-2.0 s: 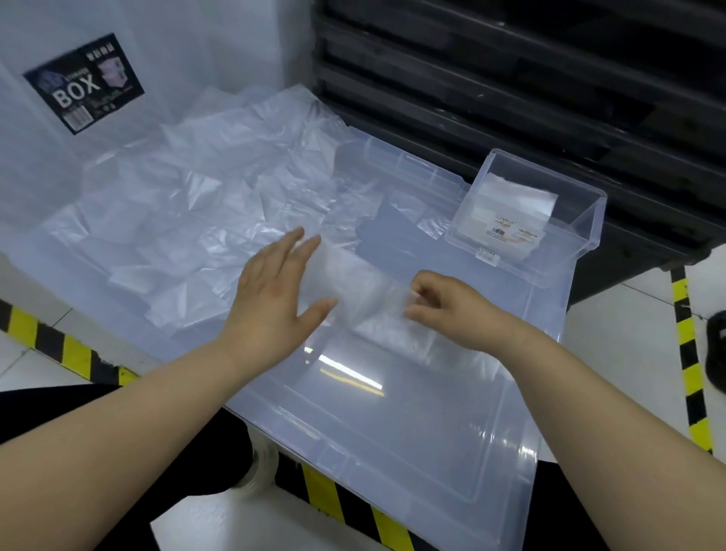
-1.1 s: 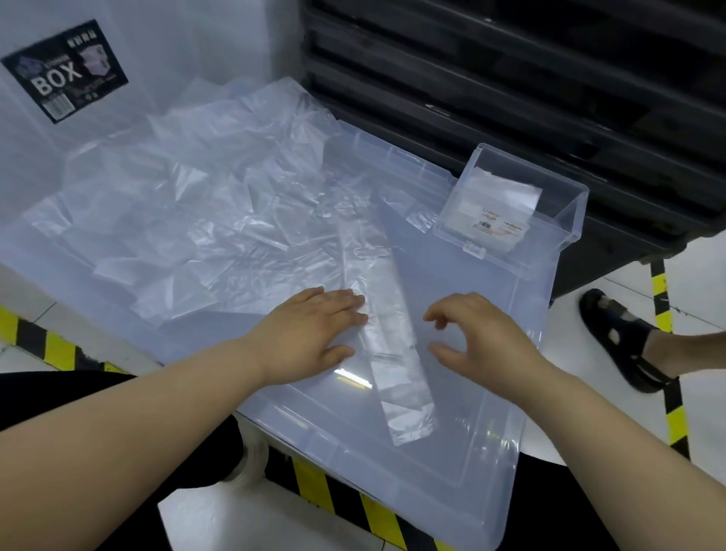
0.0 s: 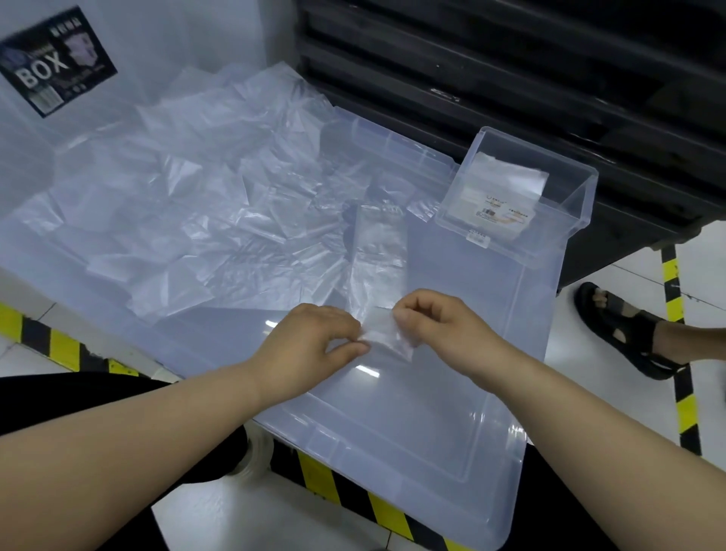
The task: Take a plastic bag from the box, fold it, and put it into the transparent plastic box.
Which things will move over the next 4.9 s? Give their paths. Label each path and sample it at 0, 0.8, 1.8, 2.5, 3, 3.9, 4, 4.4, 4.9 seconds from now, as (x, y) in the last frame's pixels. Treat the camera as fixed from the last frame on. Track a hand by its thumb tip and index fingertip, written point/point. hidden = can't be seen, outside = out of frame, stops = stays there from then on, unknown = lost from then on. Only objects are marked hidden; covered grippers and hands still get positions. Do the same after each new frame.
clear plastic bag: (379, 290) (379, 295) (378, 286) (381, 283) (388, 270) (378, 295) (375, 301) (371, 296) (362, 312)
left hand: (374, 342)/(359, 348) (359, 317)/(361, 331) (375, 322)/(363, 250) (378, 364)/(370, 325) (363, 353)/(373, 304) (365, 314)/(357, 328) (355, 311)/(359, 323) (349, 285)/(335, 249) (350, 337)/(339, 307)
right hand: (389, 310)/(389, 322) (395, 356)/(380, 316) (389, 274)/(377, 259) (399, 267)/(391, 247) (381, 347)/(382, 347) (379, 332)/(390, 330) (389, 322)/(387, 321) (390, 286)/(398, 302) (366, 277)/(368, 287)

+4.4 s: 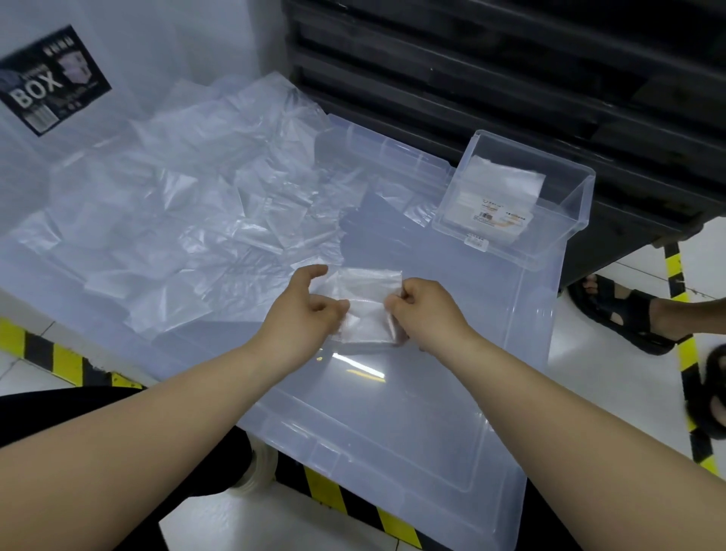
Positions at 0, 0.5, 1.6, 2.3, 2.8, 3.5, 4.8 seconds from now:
clear plastic bag: (369, 304) (361, 321) (350, 322) (348, 335) (359, 315) (451, 229) (477, 185)
left hand: (346, 294)/(332, 259) (349, 347)/(337, 316) (345, 313)/(339, 257) (332, 322)/(314, 320) (364, 299)/(354, 267) (376, 202)/(380, 184) (462, 170)/(454, 169)
right hand: (388, 294)/(396, 310) (363, 285)/(366, 295) (365, 316)/(371, 307) (360, 318)/(364, 308) (362, 317)/(380, 319) (478, 217)/(477, 210) (478, 184)/(476, 171)

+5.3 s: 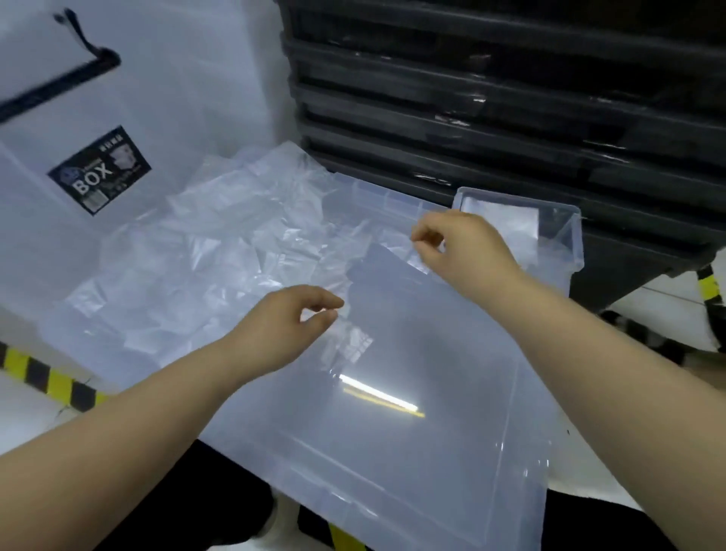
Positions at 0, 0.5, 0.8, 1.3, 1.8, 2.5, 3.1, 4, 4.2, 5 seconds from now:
clear plastic bag: hidden (250, 319) (253, 319) (252, 299) (294, 322) (296, 337) (314, 340) (319, 353) (321, 353) (335, 351)
left hand: (336, 304)/(347, 295) (244, 352)/(219, 299) (240, 354)/(224, 297) (234, 314)/(218, 273) (275, 361)/(285, 344) (325, 406)/(340, 386) (310, 399)/(324, 335) (319, 424)/(331, 369) (313, 437)/(331, 366) (291, 382)/(308, 387)
right hand: (418, 237)/(409, 236) (268, 305)/(272, 261) (281, 274)/(284, 279) (306, 304)/(295, 313) (358, 372)/(348, 332) (410, 330)/(393, 329) (342, 429)/(349, 409) (377, 447)/(381, 408) (403, 437)/(394, 427) (371, 378)/(384, 370)

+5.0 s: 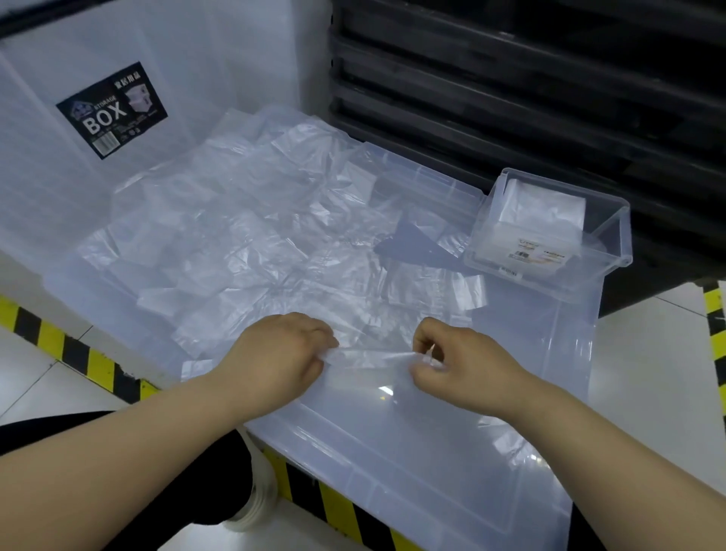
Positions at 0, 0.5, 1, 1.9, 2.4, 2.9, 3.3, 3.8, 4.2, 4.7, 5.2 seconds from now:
clear plastic bag: (363, 329) (367, 322) (371, 329) (377, 330) (386, 330) (377, 323) (382, 321) (397, 326) (392, 338) (400, 340) (385, 341)
left hand: (316, 358)/(329, 364) (314, 321)/(309, 337) (368, 351)/(355, 318) (344, 368)/(360, 297) (353, 374)/(365, 301) (340, 371)/(348, 296) (356, 380)/(344, 348) (344, 322)/(345, 337) (312, 289)/(299, 296) (373, 375)/(386, 299) (384, 357)/(353, 326)
right hand: (401, 361)/(416, 354) (433, 343)/(436, 358) (430, 347)/(433, 366) (441, 298)/(431, 292) (531, 287)/(539, 265) (370, 367)/(392, 365) (438, 401)/(419, 353) (469, 338)/(458, 357) (479, 331)/(478, 342) (515, 341)/(510, 330) (383, 339)/(397, 346)

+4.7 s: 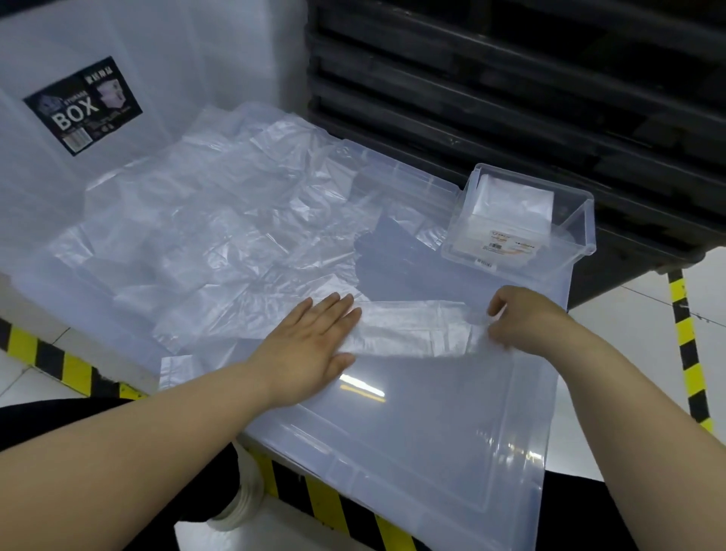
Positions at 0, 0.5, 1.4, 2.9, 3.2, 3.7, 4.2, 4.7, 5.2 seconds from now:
clear plastic bag: (380, 329) (366, 332) (366, 369) (409, 329) (409, 321) (411, 311) (405, 303) stops
left hand: (353, 362)/(366, 291) (364, 346)/(335, 318) (341, 352)/(349, 300) (381, 369)/(376, 345) (381, 387)/(393, 364) (410, 360)/(399, 356) (393, 342)/(382, 323) (399, 336)/(394, 314) (397, 379)/(388, 345)
right hand: (490, 328)/(485, 318) (363, 329)/(379, 337) (390, 357)/(393, 352) (439, 449)/(430, 430) (438, 413)/(435, 416) (426, 333)/(441, 345) (417, 295)/(419, 320) (414, 327)/(417, 308) (408, 321)/(418, 307)

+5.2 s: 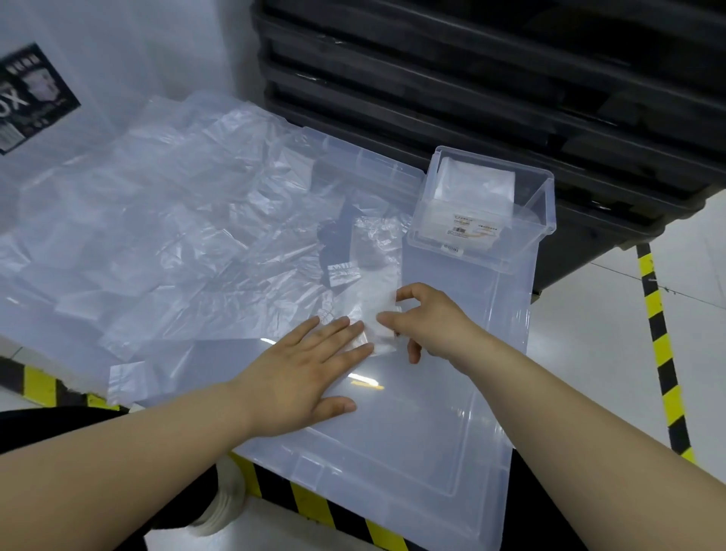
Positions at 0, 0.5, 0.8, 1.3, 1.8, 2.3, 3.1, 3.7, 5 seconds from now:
clear plastic bag: (372, 290) (372, 289) (371, 281) (360, 297) (363, 299) (356, 310) (353, 312) (354, 313) (362, 270)
left hand: (362, 372)/(356, 338) (366, 378)/(358, 342) (358, 395)/(363, 344) (338, 352)/(350, 325) (344, 317)/(340, 339) (338, 300)/(330, 287) (355, 340)/(356, 274) (351, 313)/(345, 258) (359, 263)/(348, 233)
right hand: (373, 311)/(384, 297) (382, 356)/(386, 331) (394, 348)/(381, 359) (371, 352)/(363, 348) (374, 333)/(377, 327) (377, 298)/(382, 318) (363, 306)/(365, 282) (363, 302)/(383, 269) (370, 285)/(369, 277)

